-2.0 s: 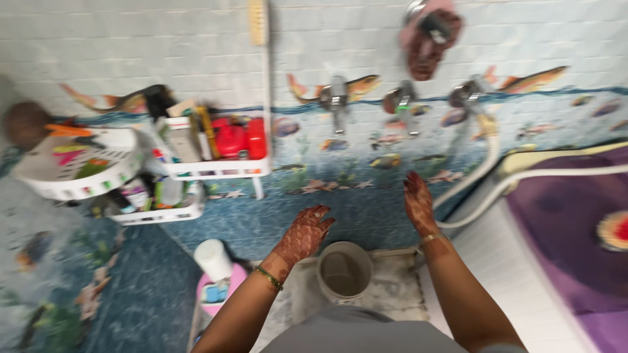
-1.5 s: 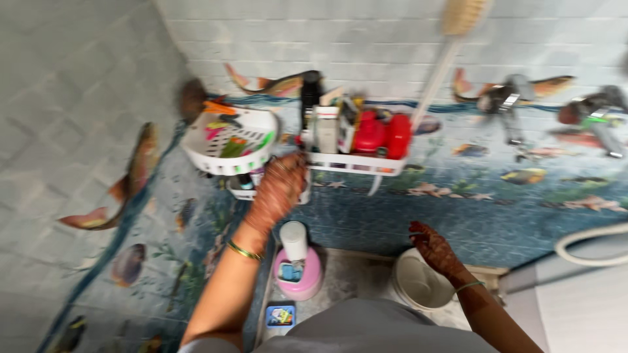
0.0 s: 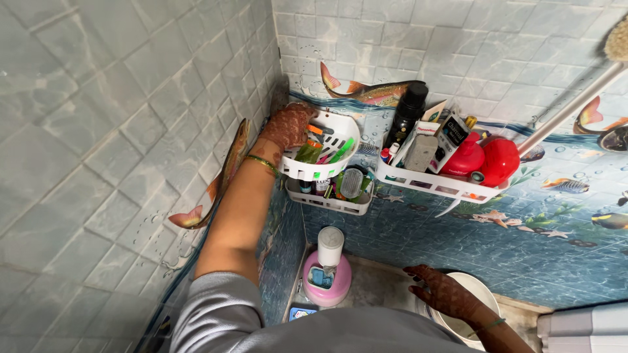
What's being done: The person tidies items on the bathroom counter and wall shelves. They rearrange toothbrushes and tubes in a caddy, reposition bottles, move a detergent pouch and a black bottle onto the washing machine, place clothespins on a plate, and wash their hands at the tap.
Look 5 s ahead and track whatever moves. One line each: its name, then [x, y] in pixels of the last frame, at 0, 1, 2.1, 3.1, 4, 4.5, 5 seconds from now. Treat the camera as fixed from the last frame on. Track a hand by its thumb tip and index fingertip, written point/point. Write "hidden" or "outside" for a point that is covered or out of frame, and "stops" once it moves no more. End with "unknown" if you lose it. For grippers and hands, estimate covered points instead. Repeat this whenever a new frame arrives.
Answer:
bunch of clothespins (orange, grey, pink, yellow): [314, 131] [314, 141] [297, 150] [325, 229] [331, 235] [384, 233] [593, 332]
pink and green clothespin pair: [325, 157] [325, 157] [325, 157] [312, 152] [313, 139] [407, 168] outside
left hand: [301, 135]/[314, 115] [303, 148]/[316, 127] [306, 146]/[299, 134] [334, 226]/[332, 210] [339, 232]/[339, 217] [393, 233]/[395, 217] [606, 336]/[611, 319]
right hand: [411, 289]/[405, 270] [413, 296]/[408, 277] [388, 216]/[382, 198] [325, 162]/[320, 149] [318, 153]/[316, 132] [404, 185]/[408, 157] outside

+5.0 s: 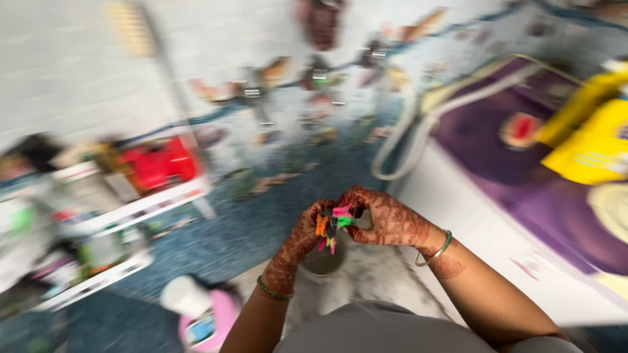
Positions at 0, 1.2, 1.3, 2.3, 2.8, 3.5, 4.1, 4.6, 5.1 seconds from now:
bunch of clothespins (orange, grey, pink, yellow): [325, 226] [584, 220] [604, 222] [623, 202] [623, 202] hidden hidden hidden hidden
pink and green clothespin pair: [342, 216] [615, 224] outside outside outside hidden hidden hidden hidden
left hand: [336, 221]/[336, 207] [580, 223]/[582, 213] [595, 227]/[595, 213] [604, 232]/[593, 202] [495, 262]/[490, 245] outside outside outside outside
right hand: [352, 233]/[342, 210] [602, 242]/[616, 215] [620, 243]/outside outside outside [360, 299]/[361, 293] [293, 324]/[289, 320] [290, 351]/[285, 348] outside/[282, 351]

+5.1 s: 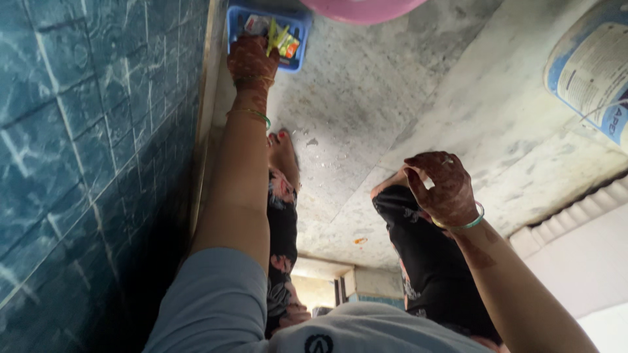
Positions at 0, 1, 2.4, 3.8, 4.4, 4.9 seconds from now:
left hand: [281, 41]/[267, 35] outside unknown

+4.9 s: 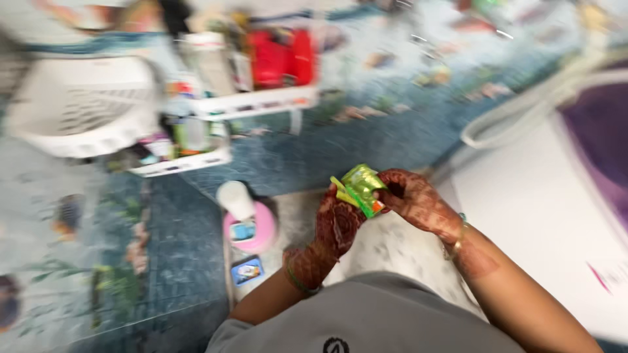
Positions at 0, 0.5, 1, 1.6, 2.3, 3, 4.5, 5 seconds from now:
yellow clothespin: [339, 188] [423, 187] [535, 171] outside outside hidden hidden hidden
green sachet: [364, 186] [453, 183] [559, 177] outside outside outside hidden hidden
left hand: [343, 196]/[355, 188] [441, 191]/[447, 182] [558, 181]/[553, 170] outside outside [584, 203]/[567, 216] [159, 169]/[141, 168] [80, 141]/[88, 130]
right hand: [378, 197]/[373, 189] [450, 200]/[456, 178] [541, 191]/[547, 176] outside outside outside [330, 177]/[321, 165] [195, 124]/[194, 123]

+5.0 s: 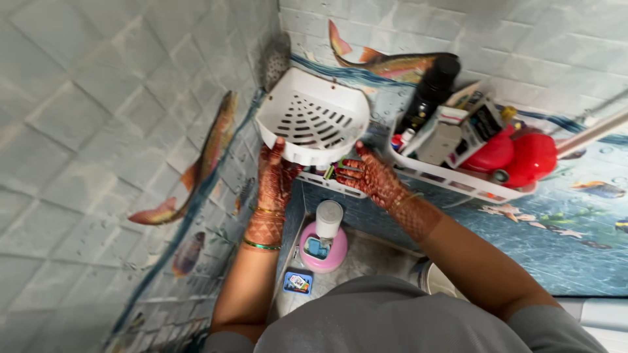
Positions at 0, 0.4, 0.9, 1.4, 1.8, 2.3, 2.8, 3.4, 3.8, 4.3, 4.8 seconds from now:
left hand: [280, 139]/[281, 127] [291, 139]/[285, 126] [293, 142]/[285, 128] [293, 140]/[287, 127] [293, 140]/[288, 127] [287, 141]/[285, 124] [281, 136]/[284, 121] [271, 134]/[283, 123] [267, 156]/[285, 146] [494, 233]/[491, 219] outside
right hand: [357, 155]/[351, 150] [352, 147]/[381, 111] [301, 138]/[286, 131] [321, 155]/[305, 155] [316, 152]/[343, 158] [281, 140]/[277, 141] [300, 145]/[286, 127] [334, 140]/[339, 130] [365, 111]/[345, 121] [610, 240]/[558, 223] [618, 256]/[590, 241]

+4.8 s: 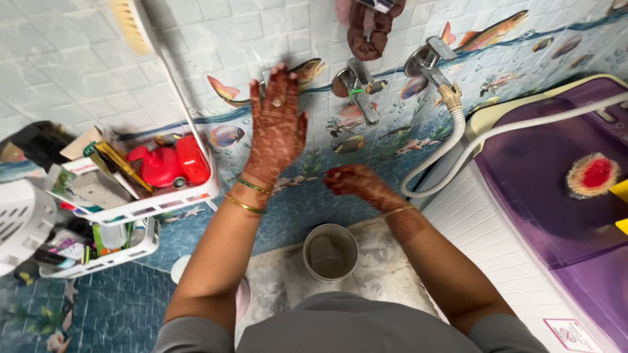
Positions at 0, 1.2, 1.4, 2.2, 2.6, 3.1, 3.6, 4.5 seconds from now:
left hand: [301, 116]/[289, 76] [370, 107]/[370, 73] [375, 103]/[375, 72] [381, 96]/[379, 66] [367, 108]/[366, 82] [312, 158]/[329, 157] [298, 190]/[310, 195] [326, 197]/[329, 196]
right hand: [341, 175]/[331, 173] [358, 145]/[351, 141] [362, 145]/[354, 142] [363, 140]/[356, 137] [363, 130]/[355, 126] [323, 158]/[312, 167] [301, 228]/[295, 205] [292, 213]/[292, 194]

